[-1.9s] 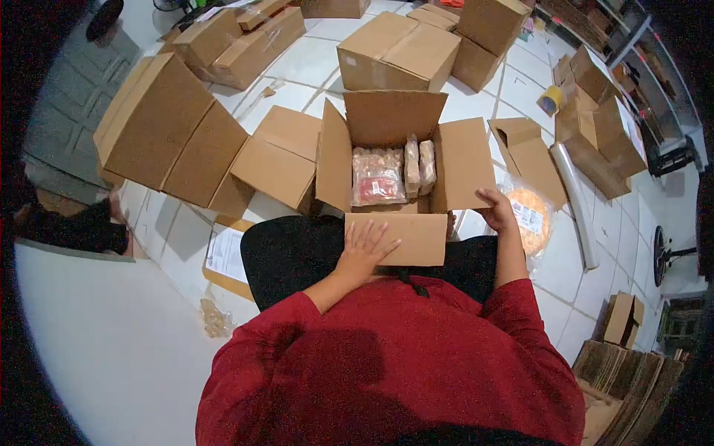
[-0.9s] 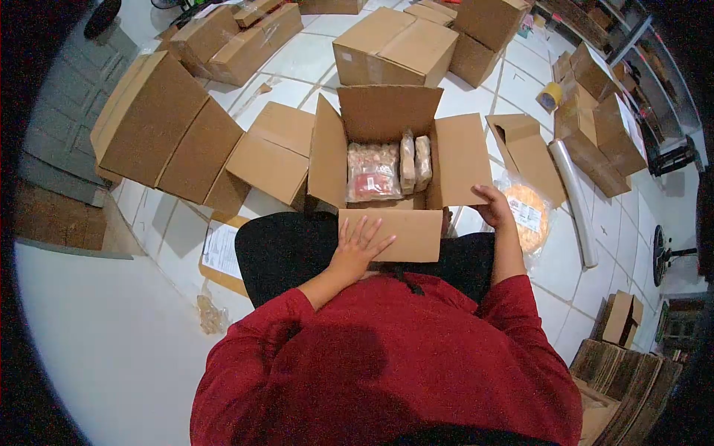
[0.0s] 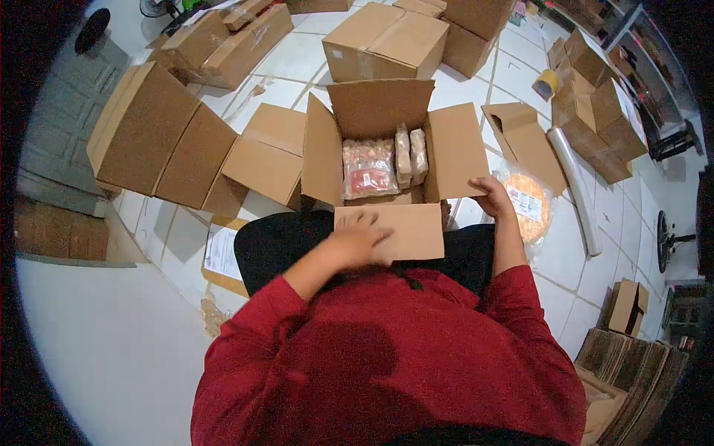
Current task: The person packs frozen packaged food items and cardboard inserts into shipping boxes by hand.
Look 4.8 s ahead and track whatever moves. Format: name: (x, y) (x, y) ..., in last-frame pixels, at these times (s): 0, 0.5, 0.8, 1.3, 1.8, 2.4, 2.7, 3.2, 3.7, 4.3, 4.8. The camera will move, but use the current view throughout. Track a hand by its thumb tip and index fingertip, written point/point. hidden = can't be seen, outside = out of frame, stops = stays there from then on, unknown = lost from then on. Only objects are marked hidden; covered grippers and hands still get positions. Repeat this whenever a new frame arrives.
clear pack of beige frozen food: (403, 155) (403, 155) (403, 155) (403, 155) (400, 138) (418, 120) (399, 137) (383, 147) (388, 153) stops
left hand: (381, 259)/(390, 222) (368, 192)/(377, 162) (372, 186)/(376, 160) (375, 190)/(377, 162) (374, 186)/(378, 159) (375, 190)/(387, 163) (374, 169)/(378, 147) (377, 174)/(377, 148) (386, 180)/(380, 145) (386, 197)/(379, 176) (381, 194)/(378, 183)
right hand: (474, 179)/(466, 172) (475, 180)/(467, 173) (472, 181)/(465, 174) (470, 144)/(473, 127) (394, 155)/(404, 146) (421, 112)/(439, 109) (410, 129)/(418, 132) (390, 163)/(393, 156) (469, 175)/(458, 169) (530, 228)/(535, 235) (542, 200)/(545, 198)

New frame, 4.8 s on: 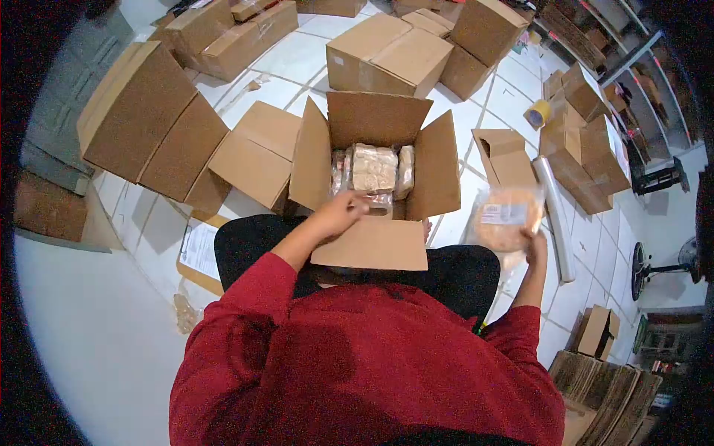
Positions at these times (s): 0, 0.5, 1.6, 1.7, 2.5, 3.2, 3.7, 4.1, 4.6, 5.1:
wrapped orange pizza: (508, 219) (429, 137) (367, 170) (365, 170) (467, 136) (505, 252) (513, 250) stops
flat cardboard sheet with folded flap: (505, 162) (505, 162) (505, 162) (505, 162) (505, 162) (505, 162) (515, 170) (506, 157) (500, 148) (470, 158)
left hand: (368, 209)/(365, 197) (342, 137)/(363, 147) (354, 173)/(345, 151) (349, 171)/(338, 148) (426, 129)/(422, 94) (371, 203)/(388, 168) unknown
right hand: (523, 227)/(526, 225) (481, 168)/(485, 159) (378, 203)/(390, 172) (377, 203)/(389, 172) (530, 193)/(519, 173) (530, 234)/(543, 234) (503, 187)/(509, 179) (480, 177)/(492, 162) (478, 171)/(485, 162) (509, 176)/(516, 181)

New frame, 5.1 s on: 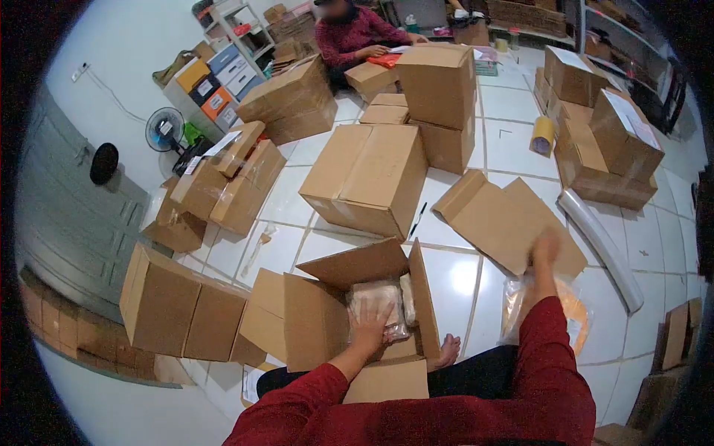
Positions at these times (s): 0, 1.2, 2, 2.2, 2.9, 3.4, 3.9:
clear pack of beige frozen food: (375, 302) (384, 326) hidden hidden hidden hidden hidden
cardboard insert with jagged edge: (547, 223) (547, 209) (339, 314) (347, 318) (373, 315) (371, 317) (377, 314)
left hand: (391, 335)/(391, 303) (371, 298)/(357, 272) (301, 329)/(303, 305) (320, 327)/(317, 305) (361, 320)/(335, 300) (366, 325)/(352, 304) (371, 320)/(353, 297)
right hand: (535, 236)/(545, 236) (636, 208)/(630, 182) (373, 276)/(393, 250) (371, 298)/(382, 289) (397, 306)/(413, 287) (373, 321)/(371, 298) (372, 326)/(379, 298)

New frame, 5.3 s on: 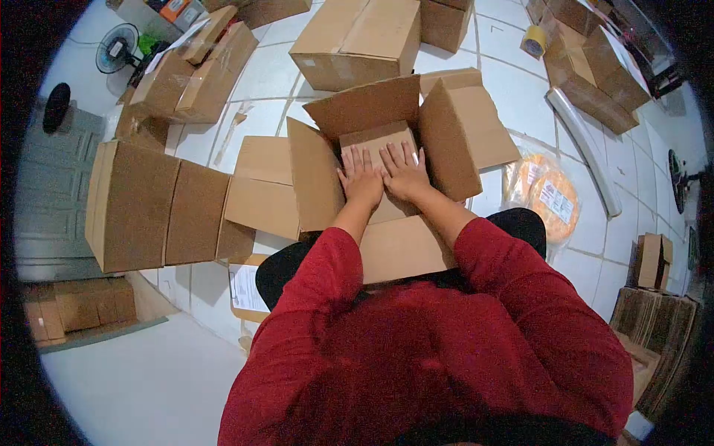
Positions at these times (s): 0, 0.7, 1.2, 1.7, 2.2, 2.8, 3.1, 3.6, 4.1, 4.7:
wrapped orange pizza: (553, 202) (555, 203) (552, 203) (547, 191) (544, 181) (405, 131) (377, 163) (390, 166) (385, 167) (380, 173)
wrapped pale pizza: hidden hidden hidden hidden hidden (550, 201) (550, 201) (550, 201) (527, 188) (513, 83)
left hand: (378, 169)/(364, 149) (424, 176)/(412, 147) (422, 176)/(409, 149) (390, 191)/(381, 166) (353, 207)/(348, 189) (306, 145)/(351, 135) (355, 162)/(334, 160) (406, 175)/(383, 141) (436, 181)/(422, 146) (330, 144)/(331, 137)

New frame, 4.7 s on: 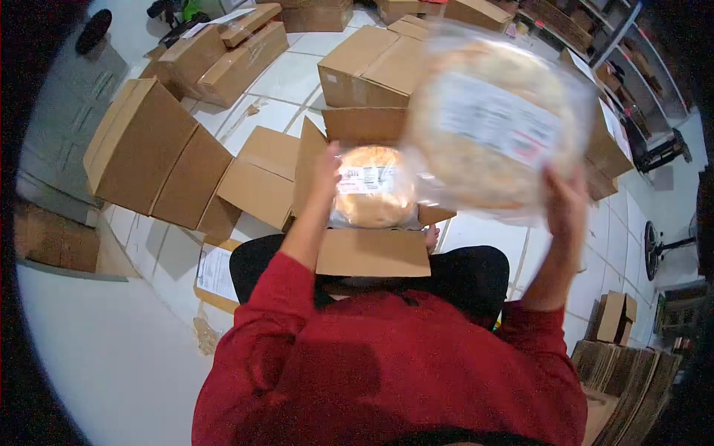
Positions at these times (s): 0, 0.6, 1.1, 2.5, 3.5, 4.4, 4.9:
open cardboard shipping box: (374, 192) (374, 192) (374, 192) (360, 186) (368, 185) (375, 191) (375, 191)
wrapped pale pizza: (499, 125) (369, 184) (373, 179) (372, 178) (362, 185) (510, 167) (538, 268)
left hand: (337, 148)/(338, 145) (364, 180)/(361, 156) (294, 145)/(275, 135) (300, 195)/(300, 178) (310, 218)/(304, 197) (361, 208)/(361, 177) (363, 209)/(347, 172)
right hand: (550, 166)/(556, 146) (378, 176)/(384, 153) (457, 160)/(460, 152) (403, 194)/(414, 185) (387, 174)/(390, 176) (551, 195)/(541, 187) (549, 281)/(545, 277)

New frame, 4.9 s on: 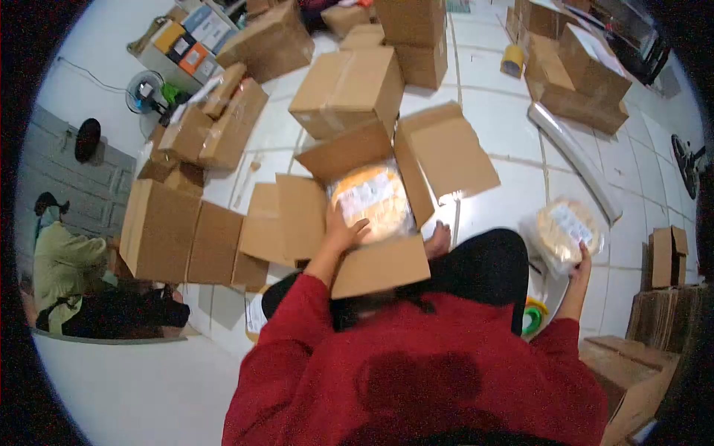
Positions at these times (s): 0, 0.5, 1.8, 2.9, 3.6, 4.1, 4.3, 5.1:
clear pack of beige frozen food: hidden hidden hidden (341, 216) (341, 216) (369, 197) (358, 186) (383, 190)
wrapped orange pizza: (369, 203) (367, 203) (543, 204) (530, 207) stops
wrapped pale pizza: (568, 231) (542, 209) hidden hidden hidden hidden hidden hidden
cardboard insert with jagged edge: hidden hidden (370, 207) (314, 153) (474, 84) (622, 223) (616, 229) (637, 236)
left hand: (364, 229)/(340, 200) (358, 209)/(342, 208) (368, 250)/(378, 214) (303, 203)/(267, 165) (331, 200)/(312, 173) (374, 202)/(358, 202) (361, 199)/(351, 193) (386, 200)/(375, 186)
right hand: (581, 243)/(577, 239) (573, 203)/(589, 208) (560, 211)/(555, 212) (335, 150)/(366, 114) (548, 137)/(558, 113) (628, 266)/(634, 267) (626, 271)/(626, 273) (630, 278)/(631, 275)

